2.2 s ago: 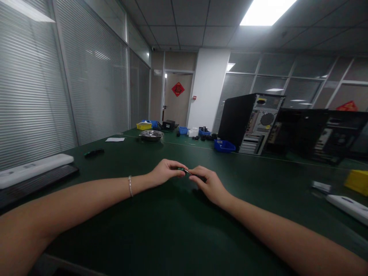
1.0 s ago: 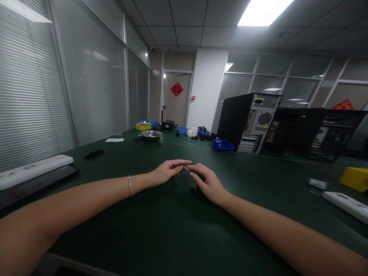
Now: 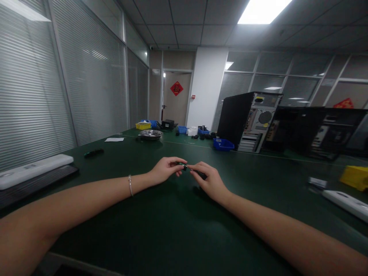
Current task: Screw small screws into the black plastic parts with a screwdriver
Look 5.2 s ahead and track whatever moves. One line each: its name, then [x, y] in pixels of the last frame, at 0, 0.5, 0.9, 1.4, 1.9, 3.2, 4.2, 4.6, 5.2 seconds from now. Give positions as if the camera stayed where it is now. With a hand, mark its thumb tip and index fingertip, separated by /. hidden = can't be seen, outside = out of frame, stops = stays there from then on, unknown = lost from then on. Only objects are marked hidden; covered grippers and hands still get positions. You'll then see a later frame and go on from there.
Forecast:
small black-handled screwdriver: [198, 172] [199, 173] [199, 172] [200, 171] [199, 171] [194, 180] [200, 173] [199, 173] [197, 175]
small black plastic part with circuit board: [184, 167] [184, 167] [185, 169] [180, 170] [181, 186] [181, 180] [189, 171] [190, 171] [137, 140]
left hand: [184, 169]/[188, 164] [183, 169]/[188, 164] [186, 169]/[188, 164] [182, 167]/[185, 169] [187, 177]/[190, 179] [182, 188]/[187, 177] [190, 184]/[195, 169] [191, 175]/[195, 166] [141, 142]/[143, 140]
right hand: [193, 173]/[187, 167] [195, 173]/[188, 168] [194, 173]/[187, 168] [195, 171]/[189, 166] [195, 171]/[190, 168] [189, 189]/[188, 182] [191, 176]/[189, 168] [192, 176]/[189, 169] [192, 178]/[187, 171]

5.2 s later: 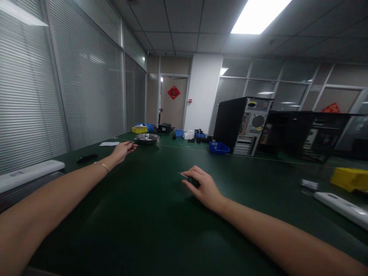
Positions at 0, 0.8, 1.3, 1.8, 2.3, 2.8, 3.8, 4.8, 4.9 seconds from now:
small black-handled screwdriver: [191, 179] [187, 186] [191, 179] stops
small black plastic part with circuit board: [132, 144] [124, 149] [142, 152] [176, 175] stops
left hand: [136, 146]/[138, 145] [127, 153]/[128, 150] [146, 152]/[148, 150] [177, 171]/[181, 173] [179, 178]/[182, 174] [179, 179]/[184, 174] [180, 179]/[186, 174] [180, 178]/[183, 168] [180, 180]/[183, 170]
right hand: [186, 183]/[181, 176] [184, 190]/[179, 186] [187, 182]/[184, 179] [188, 182]/[181, 174] [189, 182]/[181, 175] stops

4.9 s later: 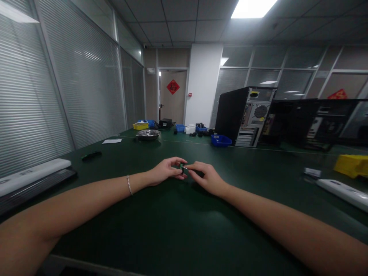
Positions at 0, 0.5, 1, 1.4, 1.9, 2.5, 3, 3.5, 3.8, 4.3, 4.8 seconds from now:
small black plastic part with circuit board: [181, 168] [181, 166] [181, 167] [181, 166] [182, 167] [182, 167] [179, 174] [182, 178] [181, 179] [179, 179] [183, 169]
left hand: [183, 172]/[186, 162] [183, 170]/[185, 165] [183, 171]/[186, 166] [183, 170]/[186, 165] [183, 171]/[186, 167] [182, 169]/[185, 166] [183, 181]/[186, 177] [186, 185]/[192, 178] [183, 189]/[188, 175] [179, 187]/[184, 175] [183, 179]/[187, 165]
right hand: [191, 173]/[184, 169] [192, 172]/[185, 168] [191, 172]/[184, 168] [190, 171]/[183, 167] [191, 171]/[183, 168] [191, 171]/[184, 169] [194, 169]/[188, 167] [194, 169]/[188, 168] [191, 176]/[186, 171] [188, 188]/[187, 183] [190, 171]/[189, 167]

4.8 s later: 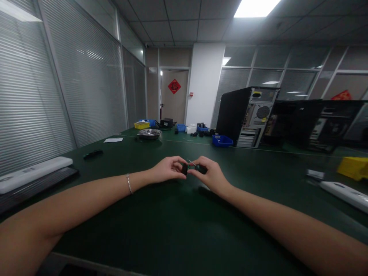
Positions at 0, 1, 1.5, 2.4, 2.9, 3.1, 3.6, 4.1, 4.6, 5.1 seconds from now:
small black-handled screwdriver: [198, 167] [194, 170] [194, 172] [193, 173] [195, 170] [198, 166] [197, 170] stops
small black plastic part with circuit board: [185, 169] [185, 167] [125, 142] [118, 143] [153, 145] [175, 159] [182, 163] [182, 165] stops
left hand: [185, 179]/[189, 165] [189, 168]/[193, 167] [130, 140]/[131, 138] [121, 140]/[122, 140] [154, 144]/[157, 145] [178, 162]/[182, 158] [183, 167]/[185, 162] stops
right hand: [191, 171]/[191, 167] [188, 172]/[186, 167] [190, 174]/[187, 172] [190, 175]/[186, 174] [191, 173]/[189, 170] [194, 168]/[190, 162] [194, 171]/[186, 164] stops

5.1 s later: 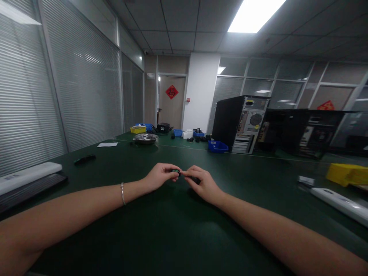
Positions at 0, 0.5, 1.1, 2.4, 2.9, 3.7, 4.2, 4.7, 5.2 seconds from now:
small black plastic part with circuit board: [178, 173] [178, 172] [174, 166] [176, 171] [177, 169] [178, 171] [177, 171] [179, 173] [181, 175]
left hand: [179, 175]/[183, 171] [180, 175]/[183, 170] [179, 172]/[178, 164] [180, 178]/[184, 167] [179, 174]/[184, 166] [180, 175]/[184, 171] stops
right hand: [188, 179]/[180, 171] [188, 178]/[180, 171] [188, 178]/[183, 173] [188, 180]/[181, 173] [188, 179]/[184, 172] [188, 178]/[184, 175] stops

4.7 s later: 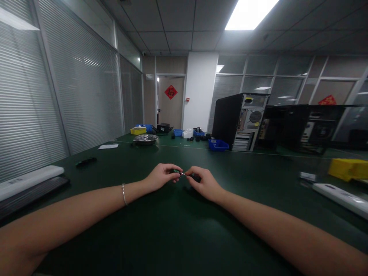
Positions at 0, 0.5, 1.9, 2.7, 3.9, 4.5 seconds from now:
small black plastic part with circuit board: [178, 173] [181, 175] [179, 187] [177, 182] [181, 174] [181, 174]
left hand: [180, 176]/[184, 172] [180, 176]/[184, 172] [182, 182]/[184, 178] [178, 188]/[181, 179] [183, 185]/[189, 173] [182, 172]/[188, 169]
right hand: [189, 178]/[185, 177] [188, 179]/[184, 176] [190, 177]/[186, 175] [184, 190]/[183, 184] [186, 177]/[185, 173] [184, 178]/[181, 170]

